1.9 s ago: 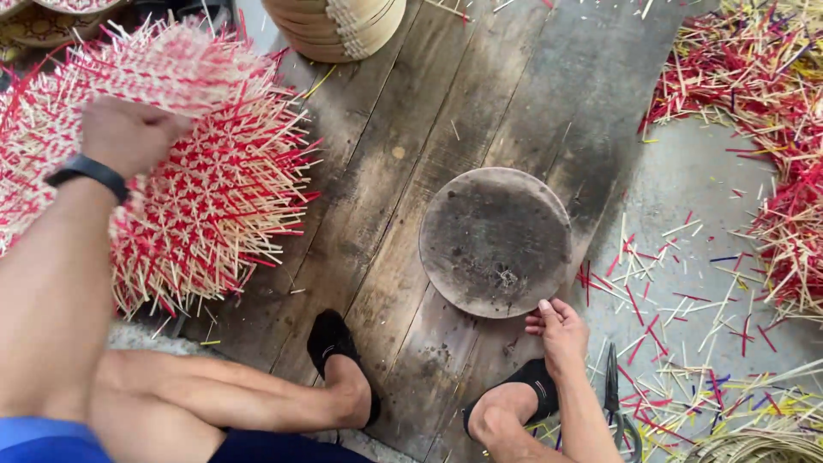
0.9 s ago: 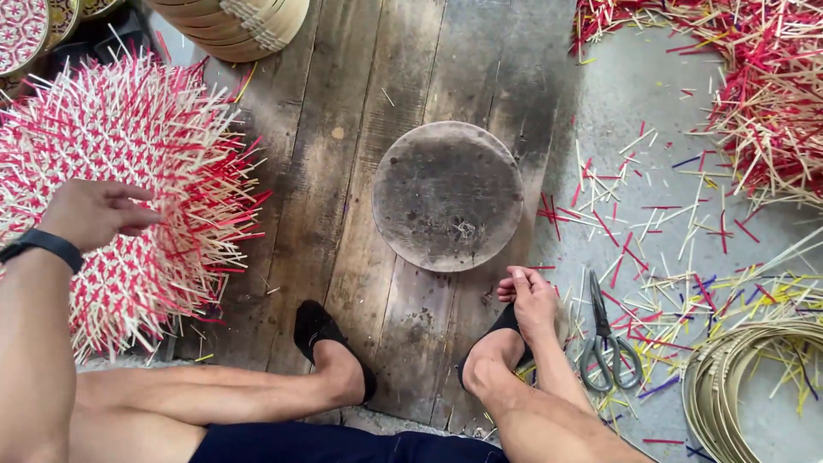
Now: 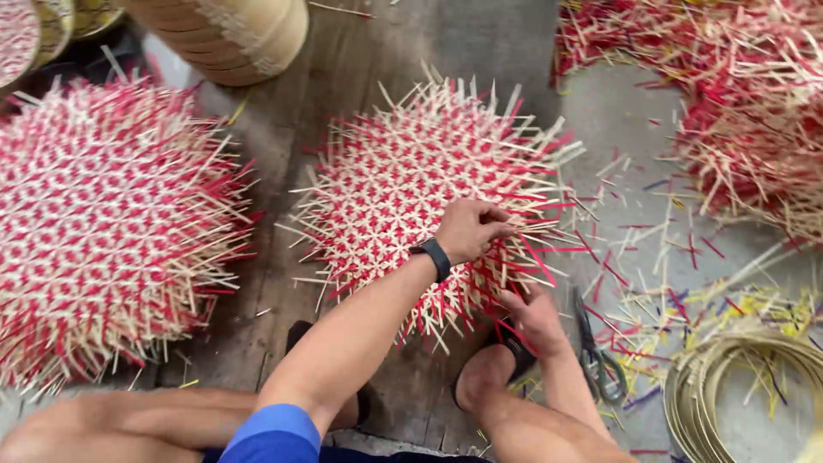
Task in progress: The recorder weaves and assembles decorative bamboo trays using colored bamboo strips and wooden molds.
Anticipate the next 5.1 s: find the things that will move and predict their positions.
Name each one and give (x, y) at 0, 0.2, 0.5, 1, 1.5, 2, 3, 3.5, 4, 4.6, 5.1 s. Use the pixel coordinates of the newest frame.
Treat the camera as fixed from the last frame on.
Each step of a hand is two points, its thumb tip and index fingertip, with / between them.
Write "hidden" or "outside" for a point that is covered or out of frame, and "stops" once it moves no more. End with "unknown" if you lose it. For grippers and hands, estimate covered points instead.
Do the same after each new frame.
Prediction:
red and cream woven mat: (424, 203) (427, 198) (404, 197) (437, 208) (435, 136) (327, 189) (114, 293) stops
red and cream woven mat: hidden hidden (473, 223) (456, 223) (442, 223) (442, 221) (451, 216) (448, 208) (452, 200) (451, 204) (451, 196)
left hand: (508, 226)/(507, 217) (500, 224)/(496, 215) (424, 181)/(423, 168) (429, 321)/(444, 260) (311, 215)/(336, 199) unknown
right hand: (522, 295)/(507, 271) (512, 285)/(501, 279) (517, 280)/(510, 280) (533, 285)/(531, 283) (532, 277)/(533, 277) (540, 271)/(543, 271) (488, 268)/(523, 238) (489, 269)/(522, 236) (490, 268)/(522, 239) (572, 285)/(603, 271) (659, 430)/(679, 432)

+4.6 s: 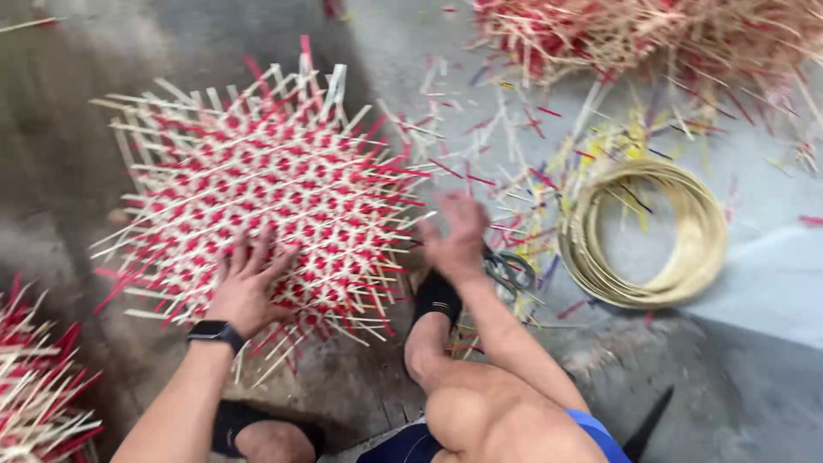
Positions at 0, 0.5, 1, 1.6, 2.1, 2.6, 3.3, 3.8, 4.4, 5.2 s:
red and cream woven mat: (264, 219) (258, 209) (257, 207) (266, 212) (255, 219) (257, 234) stops
single bamboo hoop: hidden hidden hidden hidden (713, 240) (364, 174) (274, 221) (211, 207) (270, 220) (277, 227)
bundle of bamboo hoops: (642, 234) (642, 234) (642, 234) (687, 238) (622, 228) stops
left hand: (294, 323)/(302, 246) (291, 318)/(296, 242) (290, 319)/(293, 243) (293, 319)/(299, 242) (293, 325)/(294, 244) (164, 209)/(230, 195) (111, 245)/(140, 255) (83, 260)/(110, 274) (179, 247)/(165, 241) (197, 256)/(187, 251)
right hand: (424, 228)/(441, 200) (554, 287)/(567, 279) (554, 273)/(593, 242) (647, 277)/(666, 261) (659, 282)/(658, 278) (456, 311)/(442, 289) (406, 156)/(376, 188) (362, 222)/(356, 272) (350, 194)/(352, 183) (346, 184)/(358, 179)

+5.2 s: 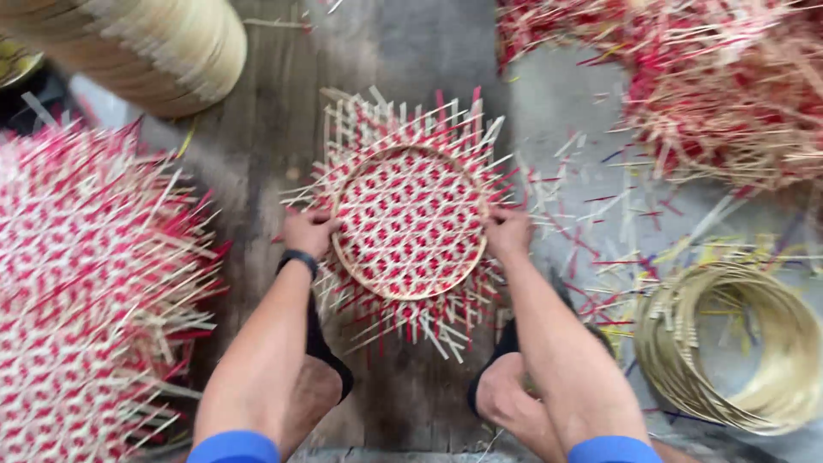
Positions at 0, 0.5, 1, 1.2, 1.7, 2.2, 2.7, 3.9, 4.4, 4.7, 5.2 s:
red and cream woven mat: (409, 223) (409, 223) (415, 239) (424, 236) (425, 228) (420, 235) (414, 231) (411, 170) (421, 228) stops
single bamboo hoop: (409, 223) (419, 224) (413, 240) (419, 240) (422, 238) (421, 245) (416, 238) (410, 174) (417, 233) stops
grey-handled scissors: (573, 333) (573, 333) (573, 333) (573, 333) (573, 333) (573, 333) (573, 333) (573, 333) (573, 333) (553, 302) (553, 333)
left hand: (339, 220)/(332, 214) (349, 212)/(345, 209) (359, 215)/(348, 204) (416, 173)/(412, 147) (417, 166)/(423, 160) (416, 153)/(411, 167) (361, 167)/(359, 190) (293, 164)/(312, 165) (319, 192)/(336, 195) (456, 236)/(380, 195) (449, 254)/(398, 191)
right hand: (481, 210)/(491, 210) (499, 217)/(505, 211) (480, 240)/(491, 228) (398, 306)/(398, 261) (427, 216)/(422, 195) (457, 151)/(460, 153) (478, 172)/(475, 190) (500, 200)/(501, 208) (515, 253)/(504, 239) (535, 312)/(557, 304) (554, 359)/(574, 347)

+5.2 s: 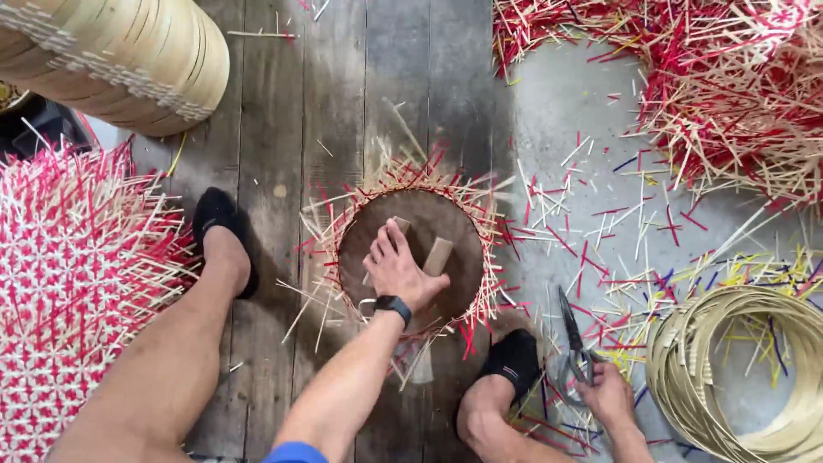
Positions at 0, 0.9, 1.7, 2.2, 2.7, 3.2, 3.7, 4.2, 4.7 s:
round wooden mold: (410, 258) (424, 272) (429, 280) (425, 288) (424, 292) (423, 284) (414, 283) (404, 289) (398, 287)
red and cream woven mat: (410, 257) (425, 270) (429, 279) (425, 286) (424, 292) (423, 284) (414, 283) (404, 289) (398, 287)
single bamboo hoop: (410, 258) (424, 272) (429, 280) (425, 288) (424, 292) (423, 284) (414, 283) (404, 289) (398, 287)
grey-handled scissors: (576, 354) (526, 282) (528, 285) (518, 274) (496, 269) (498, 262) (492, 266) (509, 283) (508, 287)
left hand: (446, 282)/(389, 221) (461, 289)/(393, 239) (455, 318)/(417, 241) (436, 327)/(428, 242) (463, 301)/(397, 249) (450, 320)/(418, 240) (449, 278)/(376, 248) (446, 300)/(389, 240) (430, 321)/(407, 242)
right hand: (576, 384)/(599, 370) (521, 308)/(543, 292) (533, 303)/(547, 287) (521, 289)/(537, 268) (503, 282)/(528, 254) (507, 276)/(524, 250) (497, 278)/(519, 257) (512, 279)/(518, 258) (506, 281)/(514, 267)

